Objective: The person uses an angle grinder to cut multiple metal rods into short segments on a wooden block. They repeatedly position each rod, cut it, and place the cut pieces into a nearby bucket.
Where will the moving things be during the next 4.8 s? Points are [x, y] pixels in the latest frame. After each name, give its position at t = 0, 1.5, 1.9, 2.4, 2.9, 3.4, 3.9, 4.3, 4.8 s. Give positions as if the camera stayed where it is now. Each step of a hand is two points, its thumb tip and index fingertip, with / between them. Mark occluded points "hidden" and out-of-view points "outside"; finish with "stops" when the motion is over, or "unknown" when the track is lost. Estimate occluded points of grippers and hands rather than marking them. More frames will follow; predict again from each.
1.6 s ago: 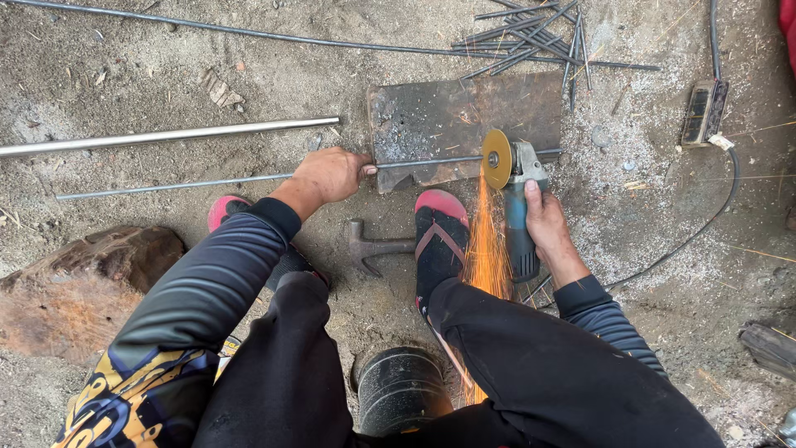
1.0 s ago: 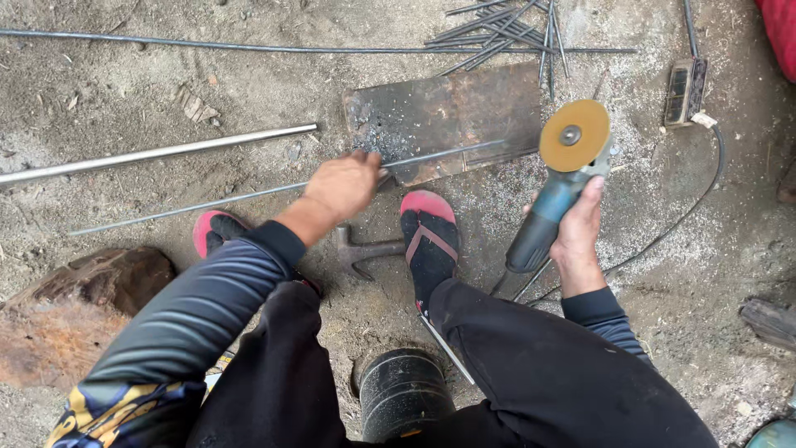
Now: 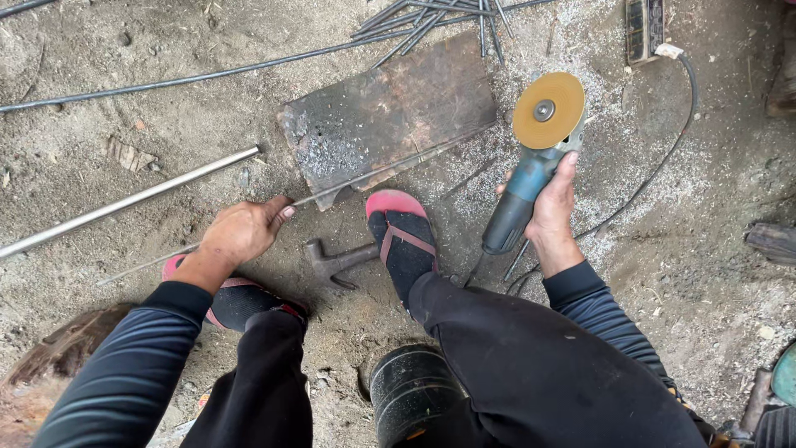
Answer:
angle grinder with yellow disc: [532, 171] [525, 174] [525, 175] [526, 177] [524, 177] [477, 195] [472, 198] [472, 195] [471, 190]
thin metal rod: [296, 203] [303, 198] stops
left hand: [291, 213]/[287, 205] [301, 204]/[303, 190] stops
right hand: [580, 155]/[530, 154] [571, 157]/[523, 157] [571, 157]/[523, 158] [571, 159]/[524, 158] [569, 159]/[520, 160] [489, 179]/[475, 177] [477, 183]/[471, 182] [478, 181]/[474, 180] [474, 174]/[472, 178]

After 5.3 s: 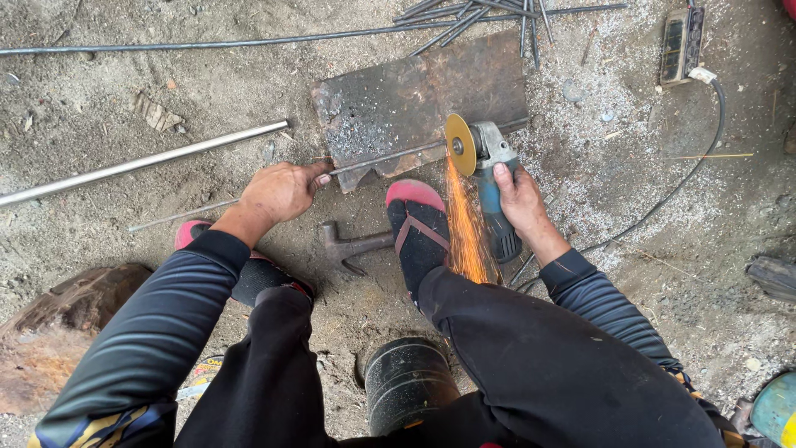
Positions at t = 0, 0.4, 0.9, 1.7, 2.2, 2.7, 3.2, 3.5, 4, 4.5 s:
angle grinder with yellow disc: [493, 183] [491, 181] [493, 183] [492, 188] [498, 135] [586, 132] [566, 149] [564, 151] [558, 157] [555, 156]
thin metal rod: [330, 173] [331, 176] [331, 175] [330, 174] [317, 183] [365, 155] [356, 159] [373, 160] [379, 159] [377, 154]
left hand: [323, 180]/[327, 169] [325, 179]/[328, 169] [317, 180]/[328, 167] [322, 179]/[328, 168] [325, 190]/[318, 175] [335, 172]/[319, 150] [327, 172]/[323, 166] [337, 170]/[325, 172] [338, 174]/[322, 179] [330, 167]/[320, 174]
right hand: [499, 167]/[493, 173] [498, 164]/[492, 167] [500, 165]/[493, 173] [495, 169]/[494, 172] [513, 112]/[498, 118] [639, 120]/[591, 105] [616, 138]/[569, 127] [615, 137]/[565, 129] [606, 140]/[558, 136] [602, 141]/[555, 137]

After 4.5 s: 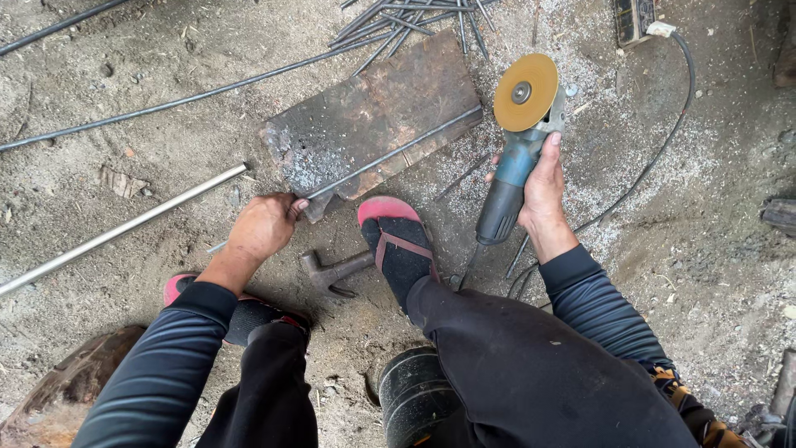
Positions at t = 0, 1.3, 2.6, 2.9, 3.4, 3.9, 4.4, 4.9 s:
angle grinder with yellow disc: [520, 154] [474, 191] [464, 183] [462, 179] [461, 177] [464, 179] [464, 179] [456, 177]
thin metal rod: [345, 180] [346, 170] [346, 175] [347, 174] [347, 178] [348, 177] [348, 176] [327, 185]
right hand: [561, 134]/[518, 134] [485, 172]/[471, 175] [465, 166]/[464, 169] [463, 162]/[460, 164] [464, 160]/[468, 163] [467, 161]/[467, 164] [468, 163]/[467, 167] [465, 156]/[457, 164]

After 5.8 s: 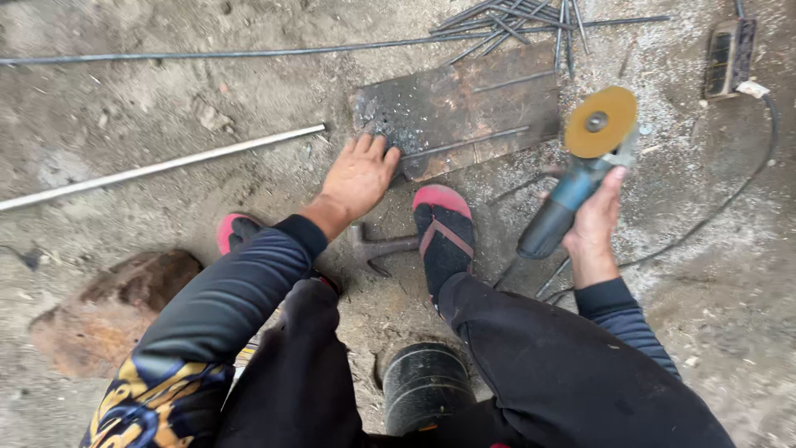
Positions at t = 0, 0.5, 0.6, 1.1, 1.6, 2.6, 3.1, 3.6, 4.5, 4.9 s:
angle grinder with yellow disc: [580, 178] [585, 186] [587, 190] [581, 195] [575, 202] [571, 202] [551, 202] [512, 200] [523, 190] [524, 188]
thin metal rod: [429, 152] [430, 155] [433, 150] [444, 145] [447, 146] [448, 148] [449, 145] [454, 146] stops
left hand: [380, 173]/[388, 157] [426, 166]/[425, 153] [427, 162]/[426, 146] [441, 151]/[438, 141] [443, 151]/[439, 141] [448, 150]/[445, 138] [448, 150]/[442, 143] [451, 153]/[448, 147] [457, 157]/[458, 147] [460, 155]/[458, 148]
right hand: [627, 168]/[585, 153] [633, 182]/[590, 164] [632, 184]/[589, 167] [626, 189]/[581, 178] [619, 191]/[575, 181] [616, 189]/[570, 182] [581, 188]/[545, 190] [521, 184]/[512, 188] [532, 174]/[524, 179] [533, 173]/[527, 179]

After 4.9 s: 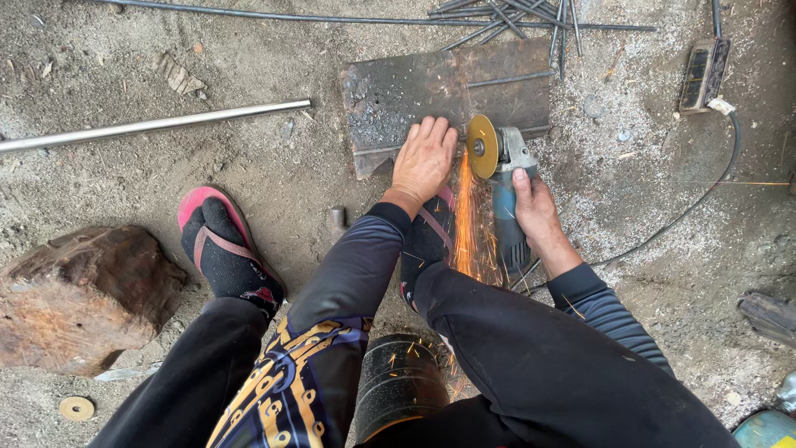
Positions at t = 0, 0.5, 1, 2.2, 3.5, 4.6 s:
angle grinder with yellow disc: [506, 187] [509, 183] [508, 184] [508, 188] [587, 171] [561, 180]
thin metal rod: [450, 141] [452, 141] [453, 141] [451, 138] [464, 131] [477, 129]
left hand: [451, 148]/[450, 140] [450, 151]/[451, 140] [450, 150]/[452, 139] [449, 148]/[451, 136] [444, 144]/[439, 130] [439, 140]/[436, 128]
right hand: [520, 173]/[508, 178] [521, 166]/[510, 172] [520, 168]/[512, 169] [518, 169]/[508, 179] [634, 160]/[590, 145] [602, 170]/[559, 163]

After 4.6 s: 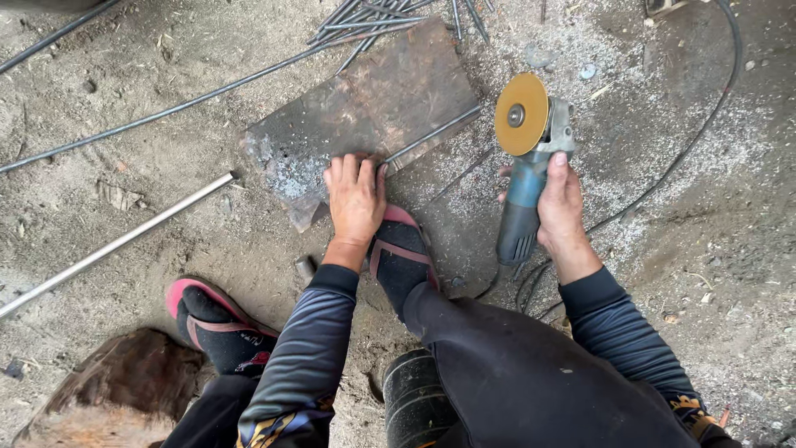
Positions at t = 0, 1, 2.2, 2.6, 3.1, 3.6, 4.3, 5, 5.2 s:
angle grinder with yellow disc: [527, 174] [463, 205] [503, 196] [520, 197] [543, 193] [530, 179] [526, 169] stops
thin metal rod: [420, 142] [424, 142] [359, 130] [350, 139] [389, 124] [444, 105] stops
left hand: [383, 168]/[377, 156] [387, 170]/[379, 161] [351, 168]/[371, 135] [352, 154]/[360, 147] [388, 135]/[392, 121] [454, 120]/[461, 101] [463, 119]/[466, 106] [466, 119]/[471, 103] [465, 118]/[472, 102]
right hand: [566, 156]/[526, 150] [467, 192]/[462, 190] [526, 177]/[500, 180] [550, 181]/[518, 181] [582, 180]/[542, 180] [559, 158]/[531, 160] [550, 144]/[525, 154] stops

